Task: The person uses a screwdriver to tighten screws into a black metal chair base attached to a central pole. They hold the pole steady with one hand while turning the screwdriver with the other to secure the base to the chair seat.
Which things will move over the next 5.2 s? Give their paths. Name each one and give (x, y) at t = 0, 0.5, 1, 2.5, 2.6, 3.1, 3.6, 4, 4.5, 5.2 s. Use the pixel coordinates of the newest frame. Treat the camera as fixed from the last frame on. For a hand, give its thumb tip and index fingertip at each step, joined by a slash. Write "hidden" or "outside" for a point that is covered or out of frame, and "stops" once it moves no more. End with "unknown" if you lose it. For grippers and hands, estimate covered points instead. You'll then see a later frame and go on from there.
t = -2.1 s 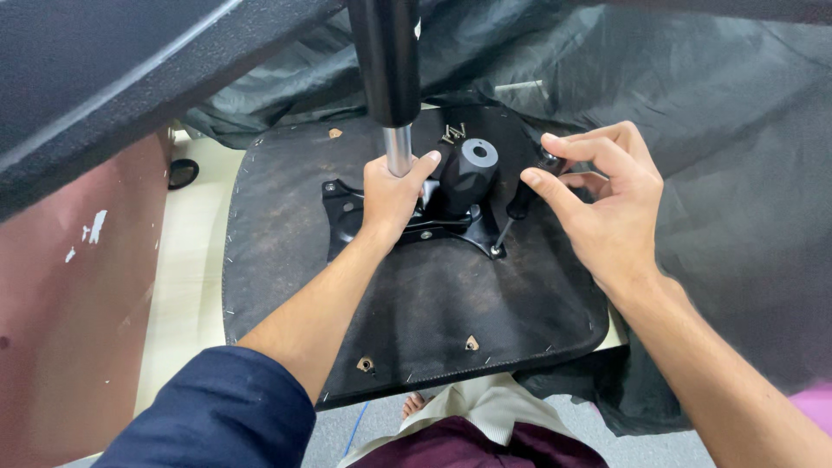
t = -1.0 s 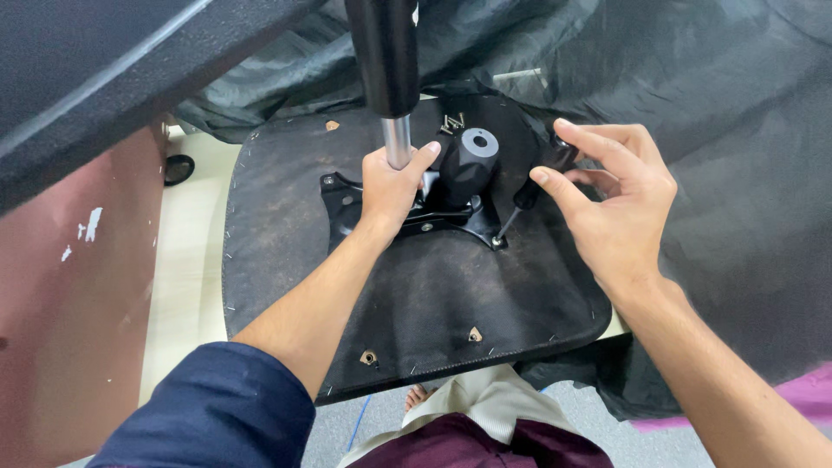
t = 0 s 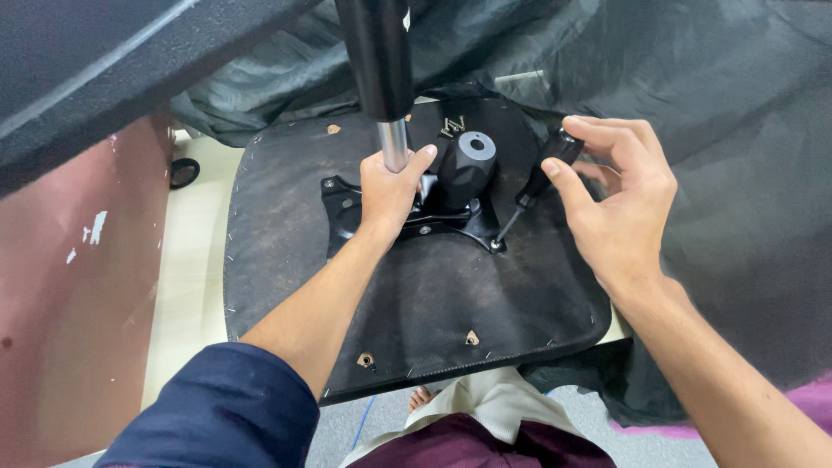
black-handled screwdriver: (532, 190) (531, 196) (532, 187) (571, 141) (565, 138) (569, 211) hidden hidden hidden hidden
right hand: (548, 160)/(565, 124) (529, 165)/(559, 139) (541, 156)/(563, 136) (554, 131)/(559, 78) (544, 136)/(551, 97) (498, 162)/(504, 158) (488, 166)/(460, 128) (478, 167)/(471, 151) (513, 174)/(495, 142) (513, 188)/(512, 183)

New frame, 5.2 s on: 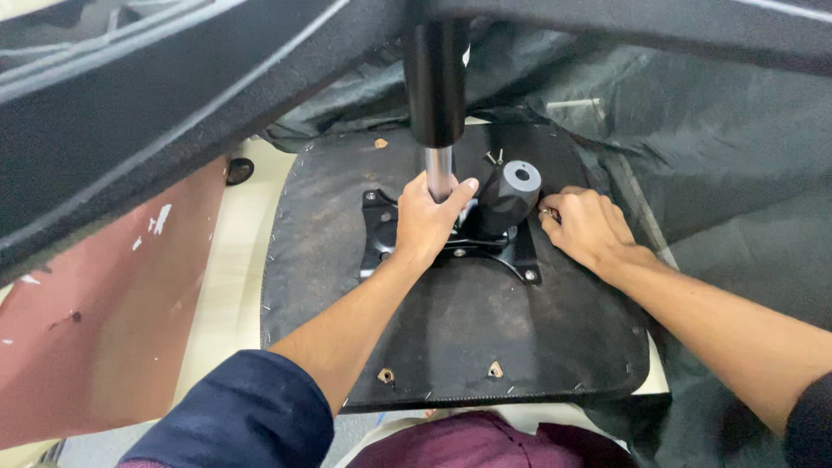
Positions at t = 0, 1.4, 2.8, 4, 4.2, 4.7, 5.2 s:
black-handled screwdriver: hidden (609, 316) (605, 300) (588, 286) (585, 276) (580, 256) (600, 260)
black star-shaped chair base: (397, 10) (397, 10) (397, 10) (384, 7) (373, 7) (395, 2) (417, 14)
brass-coloured screw: (547, 213) (534, 258) (516, 263) stops
brass-coloured screw: hidden hidden (542, 240) (522, 230) (517, 228) (513, 200) (508, 193)
left hand: (471, 186)/(455, 200) (521, 270)/(523, 245) (534, 252)/(504, 247) (635, 43)/(587, 120) (649, 31)/(585, 116) (664, 19)/(600, 101) (528, 142)/(516, 184)
right hand: (544, 215)/(543, 209) (537, 260)/(538, 254) (544, 244)/(538, 233) (532, 234)/(533, 221) (527, 222)/(525, 215) (517, 202)/(517, 196) (516, 191)/(512, 181)

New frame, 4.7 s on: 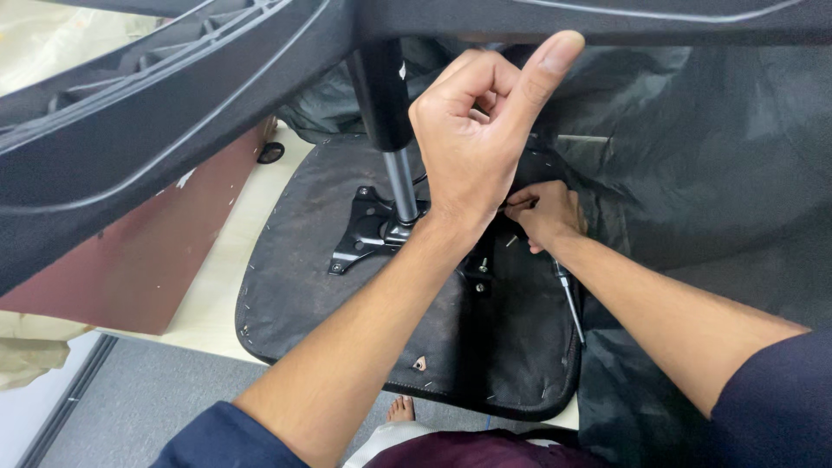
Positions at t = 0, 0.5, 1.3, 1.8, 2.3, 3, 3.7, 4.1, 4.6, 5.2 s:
black-handled screwdriver: (562, 273) (582, 281) (598, 292) (608, 299) (596, 279) hidden hidden (585, 279) (593, 294) (597, 292)
left hand: (563, 54)/(522, 123) (487, 153)/(478, 192) (449, 199)/(459, 202) (446, 197)/(455, 201) stops
right hand: (506, 211)/(511, 205) (509, 200)/(508, 190) (509, 202)/(501, 196) (506, 205)/(507, 198) (504, 210)/(500, 195) (496, 209)/(499, 200) (503, 203)/(503, 196) (498, 201)/(500, 186) (502, 203)/(503, 198) (501, 198)/(502, 197)

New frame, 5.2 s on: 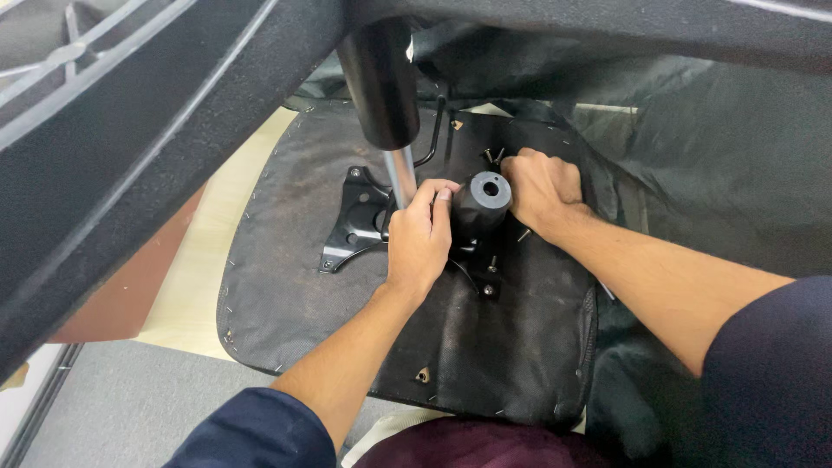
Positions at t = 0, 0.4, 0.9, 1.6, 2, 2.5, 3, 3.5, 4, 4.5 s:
black-handled screwdriver: (607, 290) (603, 288) (567, 237) (544, 146) (548, 137) (541, 139) (535, 138) (523, 134) (520, 133) (528, 128)
right hand: (506, 183)/(507, 182) (500, 188)/(504, 184) (518, 184)/(533, 171) (532, 116)/(555, 62) (550, 100)/(580, 44) (544, 111)/(571, 58) (540, 103)/(568, 59) (534, 104)/(541, 71) (529, 103)/(531, 52) (537, 91)/(546, 40)

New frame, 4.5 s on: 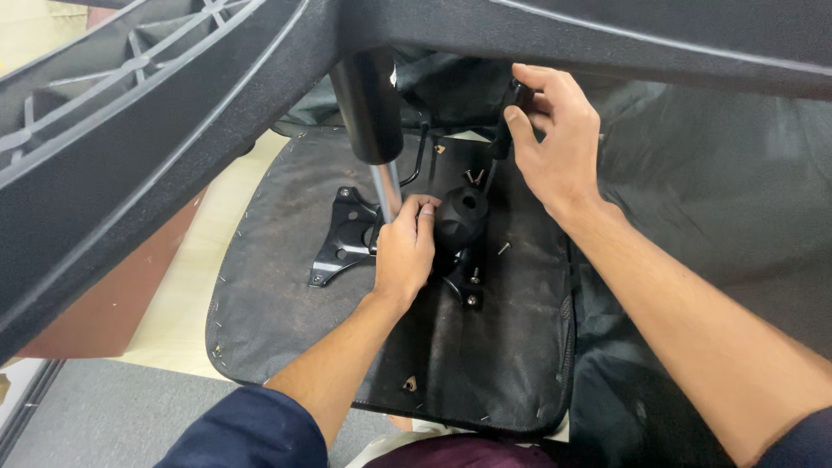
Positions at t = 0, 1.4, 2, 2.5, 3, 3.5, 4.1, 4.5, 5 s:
black-handled screwdriver: (502, 143) (503, 144) (502, 149) (495, 155) (499, 157) (501, 158) (501, 157) (508, 158) (505, 163)
right hand: (508, 111)/(514, 67) (508, 107)/(527, 74) (506, 117)/(526, 91) (499, 131)/(507, 96) (508, 134)/(516, 94) (512, 137)/(521, 96) (508, 123)/(518, 94) (521, 127)/(531, 87) (508, 140)/(523, 115)

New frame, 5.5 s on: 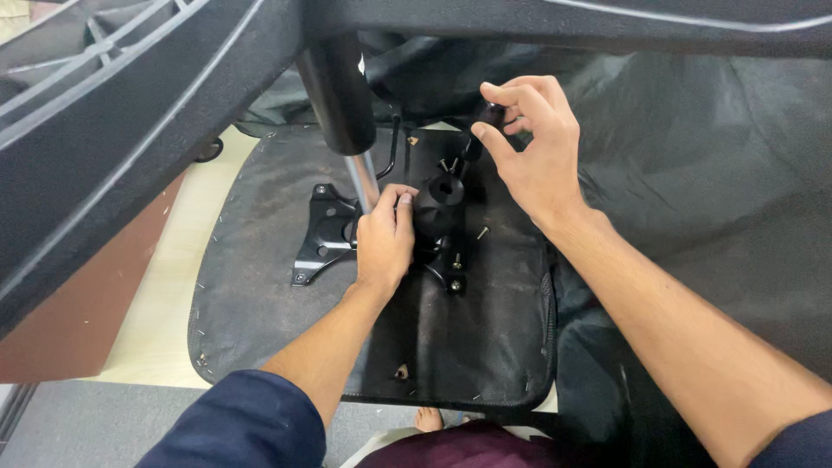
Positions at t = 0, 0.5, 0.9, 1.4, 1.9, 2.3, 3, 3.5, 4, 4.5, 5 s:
right hand: (480, 127)/(486, 89) (489, 122)/(491, 82) (481, 117)/(496, 88) (490, 114)/(502, 78) (493, 117)/(503, 84) (479, 117)/(483, 89) (493, 115)/(500, 85) (487, 107)/(496, 79) (475, 107)/(490, 82) (473, 108)/(478, 71) (482, 107)/(482, 77)

